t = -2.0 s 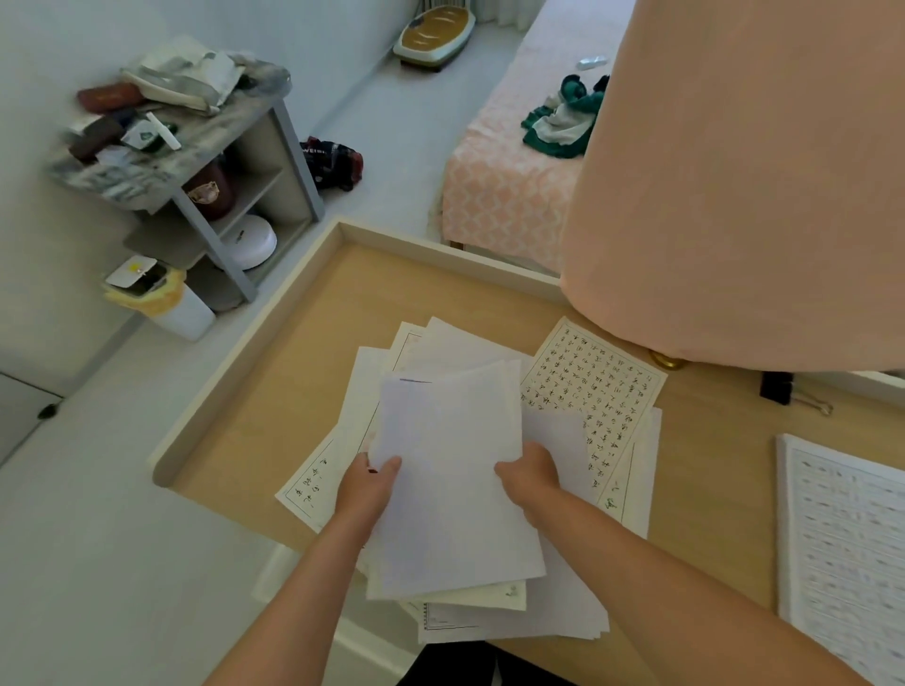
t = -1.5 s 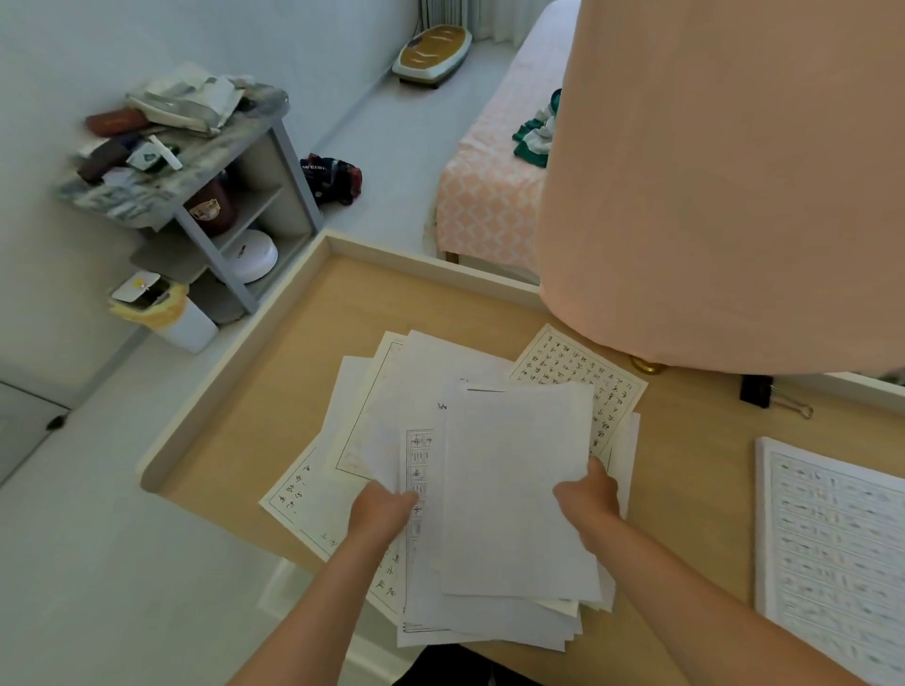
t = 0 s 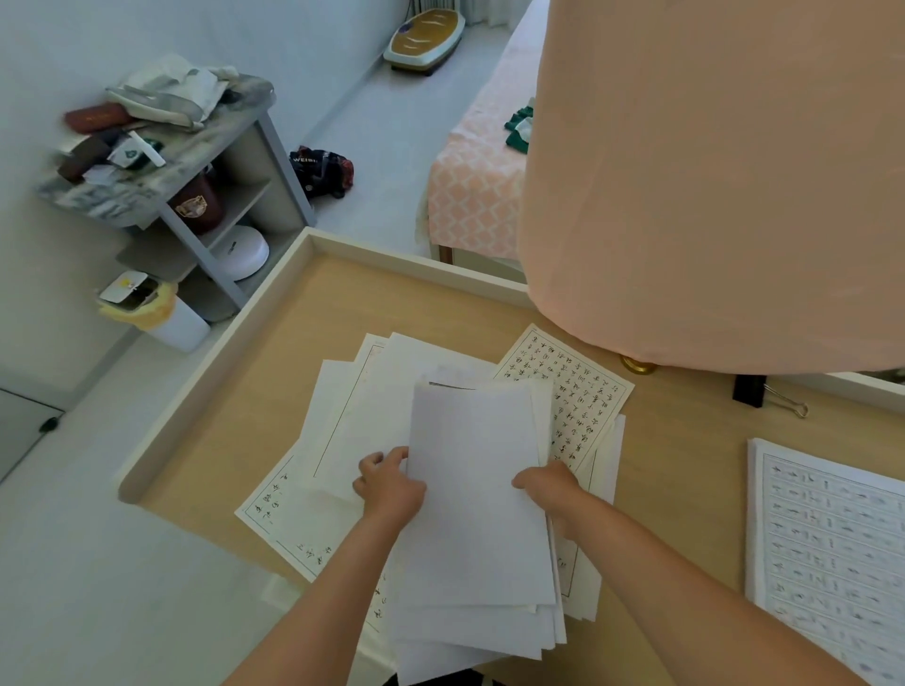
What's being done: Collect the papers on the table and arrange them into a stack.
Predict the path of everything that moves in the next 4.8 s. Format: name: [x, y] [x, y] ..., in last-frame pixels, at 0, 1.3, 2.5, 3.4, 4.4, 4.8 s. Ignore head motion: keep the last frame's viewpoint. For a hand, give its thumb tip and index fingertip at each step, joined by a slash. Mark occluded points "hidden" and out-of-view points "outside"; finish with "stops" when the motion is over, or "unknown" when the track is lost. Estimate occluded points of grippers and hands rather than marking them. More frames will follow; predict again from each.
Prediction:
bunch of white papers with a blank top sheet: [474, 502] [552, 386] [565, 436] [868, 605] [813, 539] [813, 539]
stack of calligraphy practice sheets: [573, 396] [573, 396] [573, 396] [573, 396] [558, 432] [541, 427]
left hand: [411, 482]/[410, 453] [475, 397]/[478, 372] [510, 446]/[520, 405] [818, 575]/[804, 549] [587, 468]/[564, 427] [484, 442]/[452, 408]
right hand: [521, 485]/[540, 473] [610, 425]/[632, 397] [633, 480]/[633, 431] outside [697, 506]/[674, 485] [574, 473]/[590, 456]

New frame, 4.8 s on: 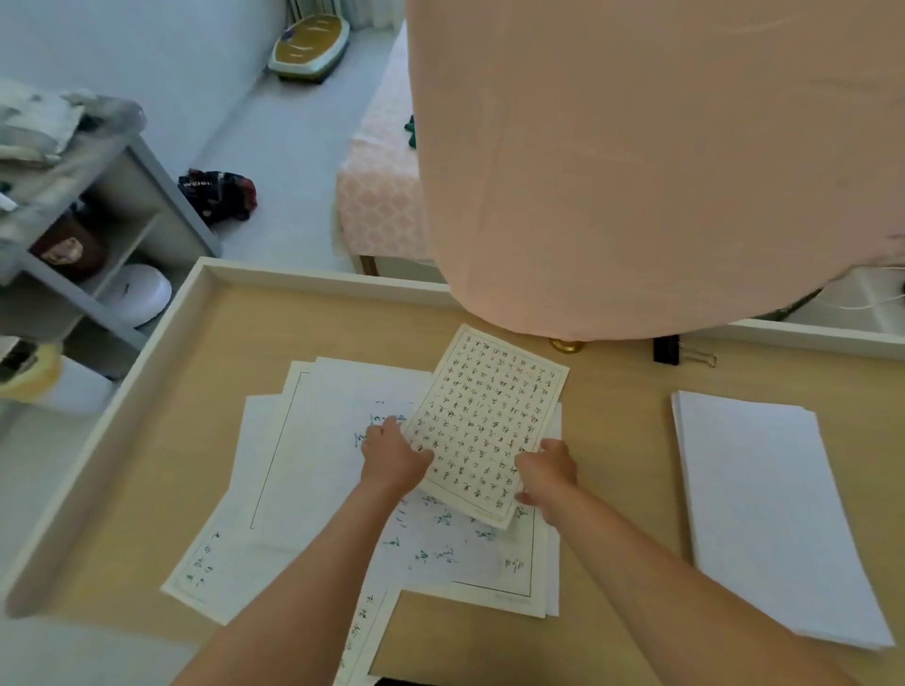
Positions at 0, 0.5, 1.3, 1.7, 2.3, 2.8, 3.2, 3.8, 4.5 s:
stack of calligraphy practice sheets: [484, 424] [459, 447] [425, 468] [410, 461] [379, 462] [432, 443] [453, 470] [442, 519] [455, 484]
left hand: [430, 452]/[393, 424] [368, 458]/[358, 440] [370, 476]/[373, 453] [294, 480]/[246, 468] [302, 469]/[293, 460] [318, 521]/[301, 489] [308, 495]/[313, 505] [361, 463]/[351, 453] [395, 487]/[366, 450]
right hand: [522, 464]/[536, 443] [499, 456]/[495, 439] [452, 448]/[465, 433] [439, 442]/[452, 420] [394, 445]/[397, 436] [445, 436]/[452, 422] [473, 460]/[467, 440] [461, 499]/[465, 468] [470, 489]/[483, 482]

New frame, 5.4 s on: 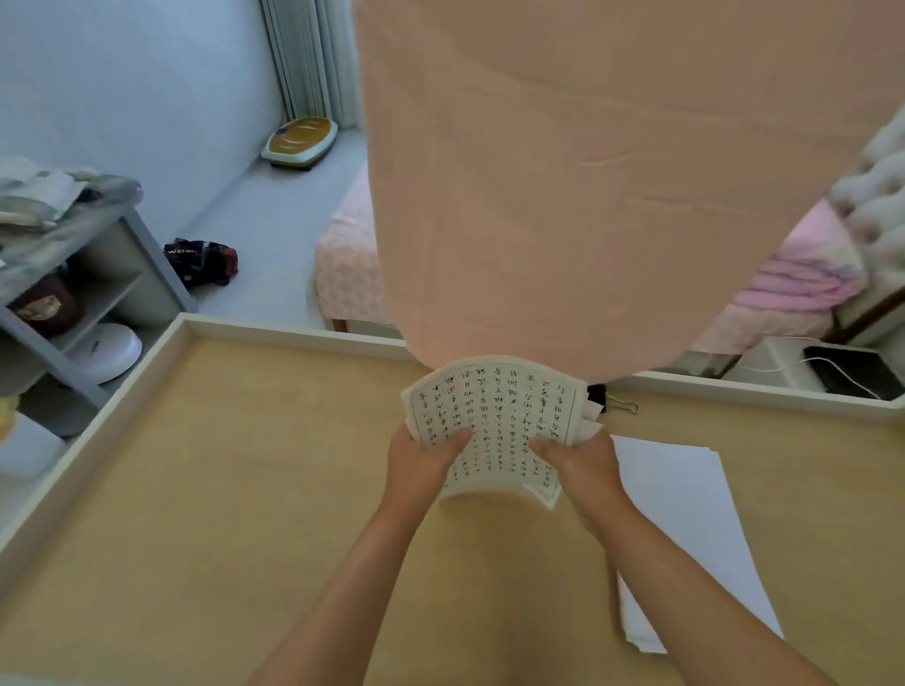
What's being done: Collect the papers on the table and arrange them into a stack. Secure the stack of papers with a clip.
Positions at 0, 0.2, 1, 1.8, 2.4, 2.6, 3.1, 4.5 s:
stack of calligraphy practice sheets: [498, 427] [527, 456] [522, 488] [676, 535] [667, 546] [675, 543] stops
black binder clip: [600, 397] [600, 397] [600, 397] [600, 397] [600, 397] [600, 397] [601, 398] [689, 453]
left hand: [469, 434]/[454, 414] [503, 439]/[467, 411] [487, 501]/[473, 474] [633, 501]/[625, 482] [664, 514]/[613, 477] [640, 457]/[603, 426] [636, 416]/[606, 395] [725, 463]/[700, 447]
right hand: [530, 443]/[538, 417] [566, 459]/[587, 423] [595, 515]/[580, 468] [763, 537]/[764, 502] [748, 524]/[739, 510] [734, 467]/[722, 441] [663, 420]/[626, 392] [737, 451]/[716, 470]

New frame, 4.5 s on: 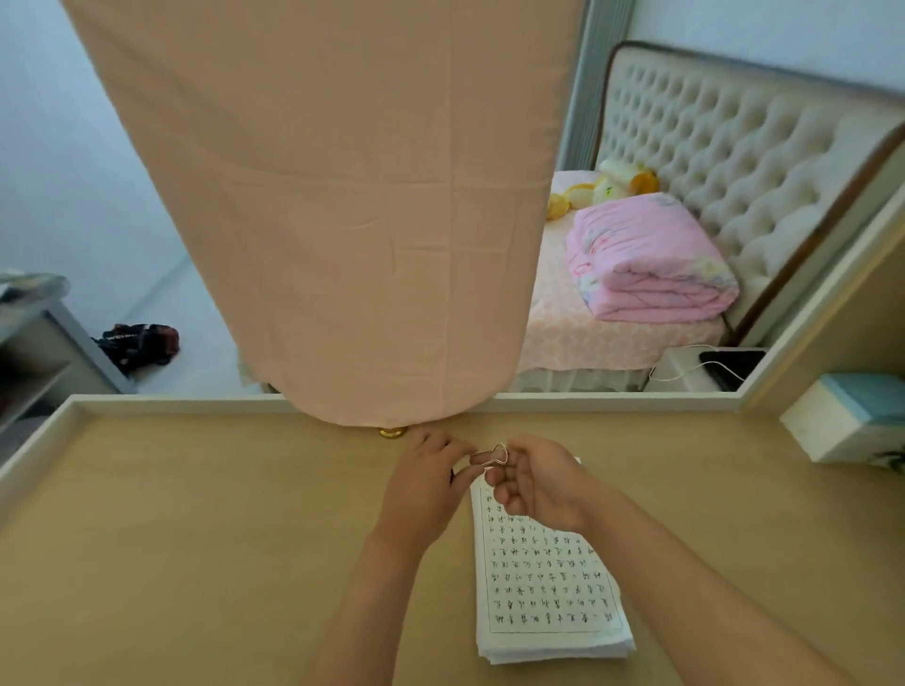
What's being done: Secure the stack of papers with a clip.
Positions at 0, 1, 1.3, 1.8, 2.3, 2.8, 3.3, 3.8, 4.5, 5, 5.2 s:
stack of calligraphy practice sheets: [544, 559] [544, 559] [544, 559] [544, 559] [544, 559] [544, 559] [544, 559] [540, 551] [505, 562] [510, 542] [515, 499]
black binder clip: [472, 458] [452, 453] [450, 420] [459, 439] [471, 489] [460, 527] [426, 535] [404, 530] stops
left hand: [483, 461]/[476, 451] [459, 444]/[469, 437] [417, 407]/[426, 389] [459, 466]/[465, 427] [479, 468]/[484, 457] [445, 505]/[451, 491] [411, 522]/[416, 525] [499, 518]/[472, 494] [472, 538]/[443, 522] [480, 504]/[452, 481] [475, 458]/[462, 442]
right hand: [498, 450]/[476, 469] [510, 460]/[491, 462] [515, 444]/[497, 439] [493, 439]/[478, 438] [477, 453]/[471, 454] [467, 525]/[465, 505] [502, 510]/[491, 500] [586, 524]/[591, 508] [549, 520]/[565, 520] [543, 513]/[542, 497] [554, 487]/[551, 468]

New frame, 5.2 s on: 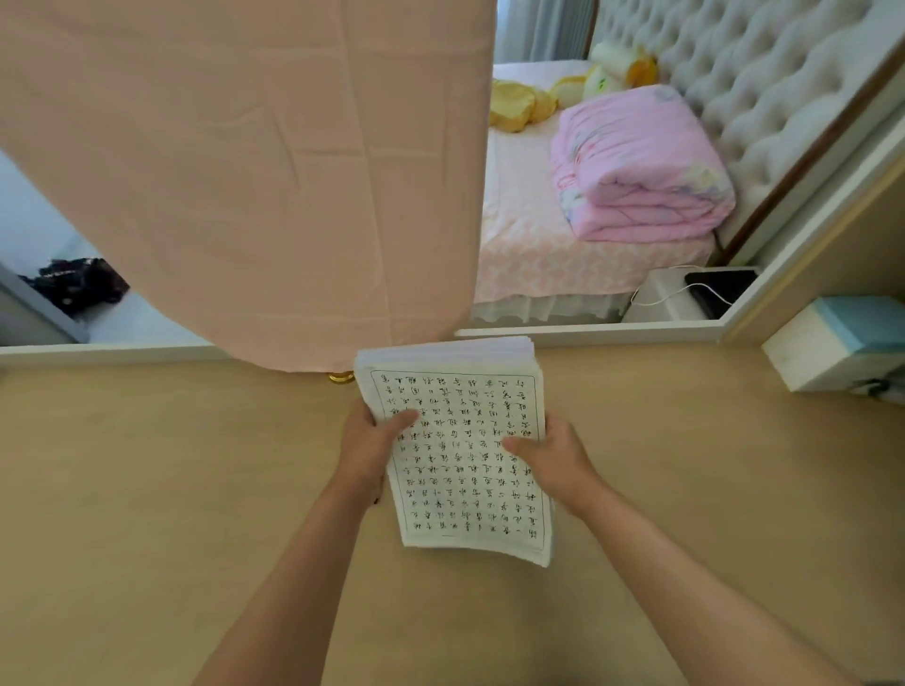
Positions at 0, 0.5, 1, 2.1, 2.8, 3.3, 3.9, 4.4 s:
stack of calligraphy practice sheets: [464, 453] [474, 472] [474, 483] [454, 489] [480, 504] [499, 516] [521, 524] [518, 542]
left hand: [415, 413]/[402, 394] [431, 443]/[386, 396] [400, 416]/[394, 397] [455, 443]/[467, 420] [364, 483]/[362, 465] [411, 511]/[410, 483] [438, 511]/[410, 487] [400, 509]/[407, 497]
right hand: [505, 440]/[503, 419] [538, 466]/[544, 424] [541, 472]/[541, 425] [501, 436]/[471, 368] [552, 470]/[550, 436] [583, 514]/[589, 489] [603, 520]/[609, 476] [602, 525]/[610, 497]

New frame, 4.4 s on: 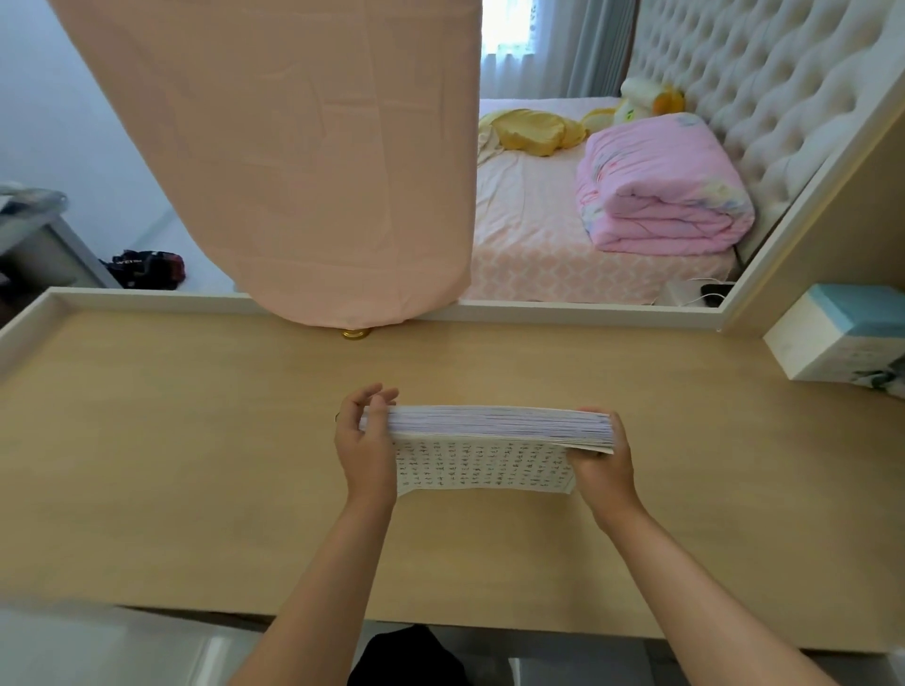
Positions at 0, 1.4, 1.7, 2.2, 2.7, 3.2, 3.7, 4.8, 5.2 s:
stack of calligraphy practice sheets: [484, 447] [483, 446] [472, 438] [483, 440] [488, 445] [460, 418] [450, 456] [461, 382] [462, 382]
left hand: [379, 398]/[386, 390] [413, 386]/[411, 361] [571, 439]/[553, 384] [457, 427]/[465, 391] [496, 419]/[511, 402] [429, 378]/[422, 358] [412, 428]/[407, 402] [406, 319]/[402, 334] [410, 317]/[406, 307]
right hand: [565, 446]/[574, 419] [567, 442]/[563, 424] [561, 440]/[562, 418] [567, 440]/[564, 423] [566, 439]/[561, 422] [530, 402]/[501, 399] [497, 440]/[490, 406] [518, 396]/[518, 361] [515, 395]/[515, 362]

